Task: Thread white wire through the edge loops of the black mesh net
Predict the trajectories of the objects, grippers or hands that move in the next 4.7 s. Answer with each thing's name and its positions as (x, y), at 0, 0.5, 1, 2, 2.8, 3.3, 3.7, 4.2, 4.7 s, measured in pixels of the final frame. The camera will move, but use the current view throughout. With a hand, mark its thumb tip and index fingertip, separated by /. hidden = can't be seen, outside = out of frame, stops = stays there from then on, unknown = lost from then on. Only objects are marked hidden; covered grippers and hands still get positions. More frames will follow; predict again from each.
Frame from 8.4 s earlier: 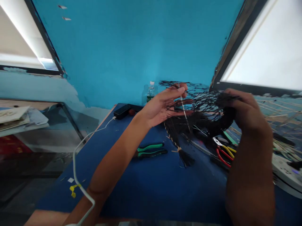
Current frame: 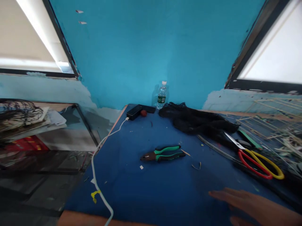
red and yellow scissors: (250, 157) (253, 160) (245, 152) (197, 161) stops
small black net piece: (264, 179) (264, 179) (264, 179) (243, 145) (255, 141) (301, 130) (267, 128) (271, 34) (169, 89)
long black net bundle: (196, 121) (196, 121) (196, 121) (196, 121) (214, 115) (203, 113) (235, 133) stops

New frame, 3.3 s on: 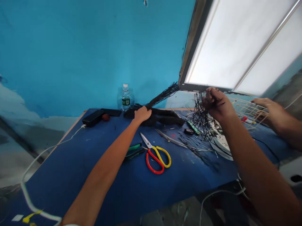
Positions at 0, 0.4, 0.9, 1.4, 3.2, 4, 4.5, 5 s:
small black net piece: (202, 119) (188, 120) (141, 64) (108, 96) (142, 95) (121, 101) (69, 84) (84, 99)
long black net bundle: (156, 114) (154, 129) stops
left hand: (152, 110)/(148, 109) (181, 105)/(180, 102) (143, 68)/(144, 69) (106, 86)/(121, 86) (73, 81)/(76, 81) (133, 96)/(125, 94) (42, 52)/(21, 57) outside/(69, 74)
right hand: (210, 90)/(208, 92) (186, 93)/(185, 98) (173, 97)/(169, 73) (127, 116)/(127, 111) (196, 94)/(199, 93) (163, 117)/(160, 116) unknown

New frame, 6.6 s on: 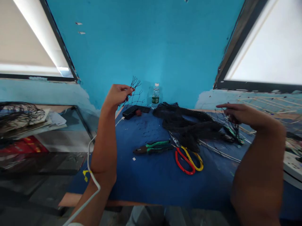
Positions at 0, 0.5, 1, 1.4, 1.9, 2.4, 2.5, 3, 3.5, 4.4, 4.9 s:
small black net piece: (136, 94) (168, 117) (172, 125) (162, 88) (119, 81) (141, 74) (138, 78) (160, 104) (176, 95) (162, 100) (222, 99)
left hand: (134, 90)/(134, 92) (159, 98)/(162, 86) (183, 119)/(175, 117) (162, 88)/(157, 86) (111, 67)/(104, 57) (134, 58)/(134, 56) (135, 70)/(132, 59) (150, 87)/(149, 81) (194, 106)/(173, 82) (171, 89)/(171, 86) (173, 96)/(173, 94)

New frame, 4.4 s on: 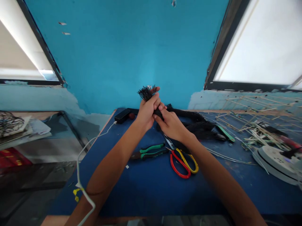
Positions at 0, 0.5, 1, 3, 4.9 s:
small black net piece: (153, 104) (212, 100) (170, 119) (124, 109) (122, 110)
long black net bundle: (193, 126) (193, 126) (193, 126) (193, 126) (184, 111)
left hand: (162, 92)/(162, 89) (165, 99)/(165, 96) (167, 121)/(173, 109) (127, 102)/(120, 102) (165, 98)/(164, 93)
right hand: (154, 116)/(152, 115) (211, 103)/(212, 105) (169, 121)/(170, 123) (179, 115)/(175, 111) unknown

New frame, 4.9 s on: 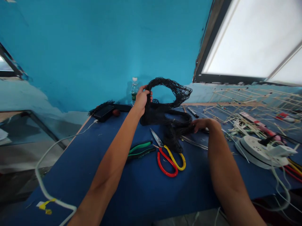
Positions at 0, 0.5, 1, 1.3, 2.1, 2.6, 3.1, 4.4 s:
red and yellow scissors: (167, 157) (167, 157) (167, 157) (167, 157) (167, 157) (167, 157) (167, 157) (193, 178)
long black net bundle: (168, 107) (187, 115) (155, 99) (143, 91) (168, 113) (165, 94) (158, 112) (156, 121)
left hand: (150, 93)/(149, 87) (166, 104)/(167, 99) (175, 67)/(177, 74) unknown

